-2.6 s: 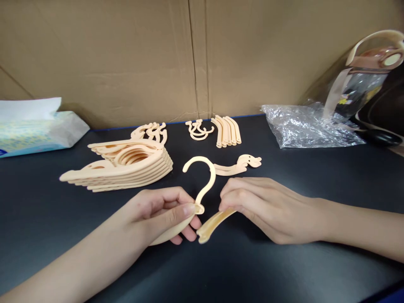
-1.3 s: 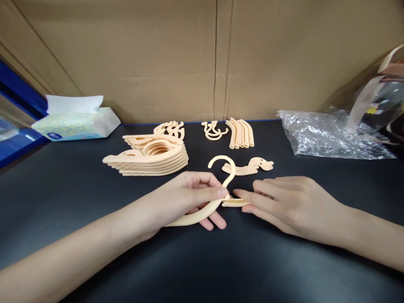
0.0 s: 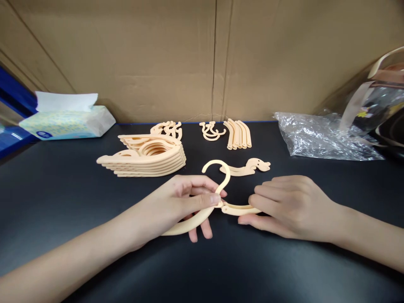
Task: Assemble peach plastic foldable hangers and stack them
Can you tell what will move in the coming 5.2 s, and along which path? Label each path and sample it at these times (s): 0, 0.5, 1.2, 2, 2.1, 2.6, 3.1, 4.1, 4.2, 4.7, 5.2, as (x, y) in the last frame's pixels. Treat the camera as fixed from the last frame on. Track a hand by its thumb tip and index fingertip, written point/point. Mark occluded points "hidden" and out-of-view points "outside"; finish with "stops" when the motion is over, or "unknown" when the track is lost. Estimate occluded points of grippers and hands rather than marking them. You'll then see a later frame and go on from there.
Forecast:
peach hanger arm with hook: (207, 212) (210, 213) (211, 219) (210, 220) (210, 220) (210, 220) (209, 222) (213, 211) stops
peach curved hanger arm: (254, 210) (254, 209) (254, 214) (252, 223) (252, 224) (251, 224) (252, 224) (255, 209) (256, 208) (252, 200) (249, 188)
left hand: (233, 195)/(228, 204) (232, 199)/(234, 205) (236, 210)/(230, 217) (232, 206)/(229, 218) (231, 204)/(230, 217) (233, 205)/(226, 223) (231, 207)/(226, 220) (224, 214)/(209, 224) stops
right hand: (242, 215)/(265, 213) (240, 215)/(266, 212) (239, 221)/(263, 217) (241, 229)/(266, 228) (240, 229)/(265, 229) (238, 227)/(265, 230) (238, 227)/(264, 230) (243, 215)/(256, 211) (243, 213)/(255, 210) (241, 208)/(251, 203) (241, 206)/(244, 196)

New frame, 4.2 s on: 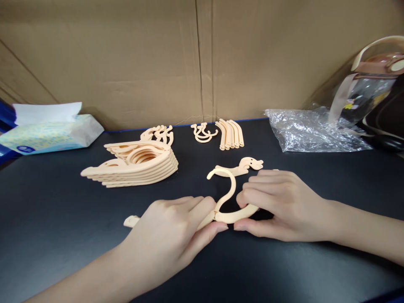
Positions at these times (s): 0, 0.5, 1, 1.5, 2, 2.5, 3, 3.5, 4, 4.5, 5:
peach hanger arm with hook: (206, 218) (206, 221) (206, 220) (205, 221) (206, 223) (230, 226) (235, 224) (238, 220) (242, 216) (242, 212) (243, 210)
peach curved hanger arm: (249, 211) (244, 203) (240, 191) (234, 188) (232, 187) (237, 176) (233, 175) (233, 178) (232, 182) (233, 180) (234, 178)
left hand: (219, 222)/(200, 235) (219, 222)/(199, 235) (219, 222)/(200, 233) (220, 223)/(202, 233) (223, 226)/(201, 235) (220, 232)/(211, 226) (220, 229)/(224, 228) (217, 219)/(225, 221) (214, 215)/(233, 216) (212, 215)/(233, 212) (212, 213)/(233, 212)
right hand: (235, 218)/(248, 213) (233, 212)/(243, 206) (233, 211)/(237, 199) (233, 213)/(225, 197) (237, 203)/(225, 201) (236, 188)/(250, 197) (240, 187)/(231, 190) (240, 188)/(225, 186) (242, 185)/(236, 183) (245, 181)/(237, 183) (245, 176)/(239, 180)

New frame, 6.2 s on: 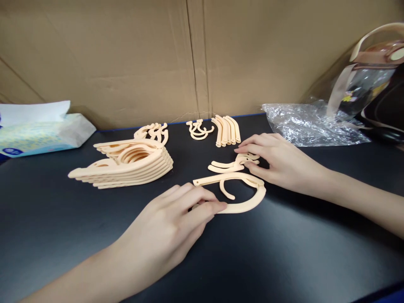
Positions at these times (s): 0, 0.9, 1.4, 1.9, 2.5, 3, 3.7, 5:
peach curved hanger arm: (230, 176) (230, 176) (229, 177) (229, 177) (228, 177) (221, 178) (225, 177) (228, 170)
peach hanger end extension piece: (234, 168) (238, 168) (233, 174) (249, 178) (228, 173) (221, 207) (226, 222) (188, 199)
left hand: (207, 213)/(226, 209) (206, 214)/(228, 211) (205, 214)/(227, 211) (206, 213)/(228, 210) (203, 216)/(226, 218) (209, 213)/(222, 206) (213, 224)/(223, 229) (196, 195)/(187, 209)
right hand: (243, 160)/(234, 154) (250, 160)/(239, 159) (243, 162)/(230, 163) (246, 158)/(232, 167) (243, 172)/(226, 169) (228, 208)/(212, 185) (230, 233)/(216, 202) (237, 204)/(241, 212)

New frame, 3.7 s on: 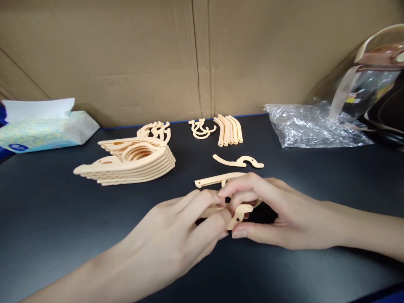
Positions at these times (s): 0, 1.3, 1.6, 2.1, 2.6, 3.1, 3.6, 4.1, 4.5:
peach hanger arm with hook: (243, 204) (238, 203) (241, 195) (241, 199) (240, 197) (240, 200) (239, 203) (240, 204) (241, 206)
peach curved hanger arm: (229, 177) (232, 170) (244, 148) (236, 160) (235, 158) (233, 158) (233, 158) (233, 162) (234, 165)
peach hanger end extension piece: (229, 221) (191, 198) (192, 200) (193, 207) (195, 211) (197, 212) (201, 211) hidden hidden
left hand: (216, 222)/(226, 228) (200, 193)/(190, 207) (198, 197)/(191, 215) (204, 202)/(191, 222) (203, 206)/(194, 224) (216, 211)/(195, 221) (216, 217)/(197, 226) (211, 214)/(197, 229) (210, 215)/(196, 224)
right hand: (233, 231)/(220, 201) (240, 203)/(243, 211) (244, 195)/(243, 204) (237, 202)/(242, 205) (237, 202)/(226, 199) (237, 205)/(226, 203) (236, 207)/(232, 206) (237, 209)/(233, 209) (238, 210)/(235, 213)

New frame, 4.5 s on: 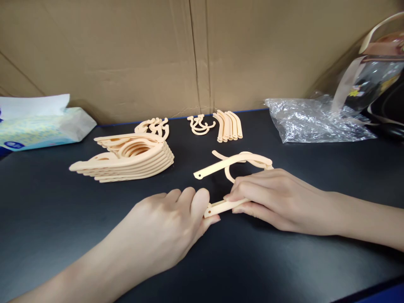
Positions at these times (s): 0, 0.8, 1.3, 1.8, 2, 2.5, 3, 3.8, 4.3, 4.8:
peach curved hanger arm: (233, 160) (233, 157) (233, 158) (232, 158) (231, 158) (233, 160) (233, 161) (231, 164) (232, 158) (222, 163)
peach hanger end extension piece: hidden (205, 206) (204, 206) hidden hidden hidden hidden (164, 219) (166, 220) (168, 221)
left hand: (208, 210)/(194, 220) (214, 217)/(195, 221) (213, 216)/(195, 221) (210, 214)/(192, 227) (210, 216)/(192, 229) (209, 215)/(192, 225) (213, 212)/(193, 226) (212, 215)/(192, 229) (217, 216)/(202, 218) (213, 224)/(199, 236)
right hand: (237, 205)/(234, 208) (237, 205)/(235, 207) (237, 205)/(235, 209) (237, 204)/(234, 209) (236, 204)/(234, 209) (237, 204)/(235, 208) (238, 204)/(237, 208) (238, 207)/(239, 210) (236, 203)/(236, 206) (234, 213)/(228, 207)

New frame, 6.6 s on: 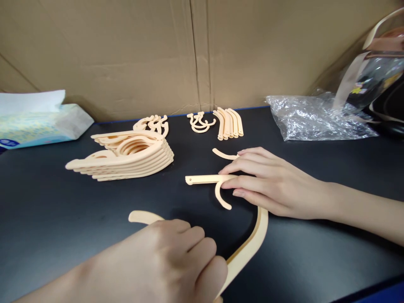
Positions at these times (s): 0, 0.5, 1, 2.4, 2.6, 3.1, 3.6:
peach hanger arm with hook: (254, 244) (254, 230) (257, 209) (250, 222) (250, 222) (248, 207) (234, 196)
peach curved hanger arm: (224, 178) (226, 173) (236, 159) (236, 159) (236, 159) (235, 159) (230, 163)
peach hanger end extension piece: (165, 229) (197, 202) (215, 195) (229, 221) (230, 222) (219, 200) (210, 181)
left hand: (218, 276)/outside (216, 262)/(223, 255) (200, 222)/(224, 222) (216, 253)/(217, 258) (213, 256)/(221, 256) (203, 225)/(234, 228) (198, 189)/(201, 185)
right hand: (236, 191)/(224, 189) (236, 183)/(225, 185) (240, 164)/(236, 172) (238, 170)/(230, 167) (237, 170)/(230, 167) (238, 172)/(230, 169) (236, 174)/(226, 172)

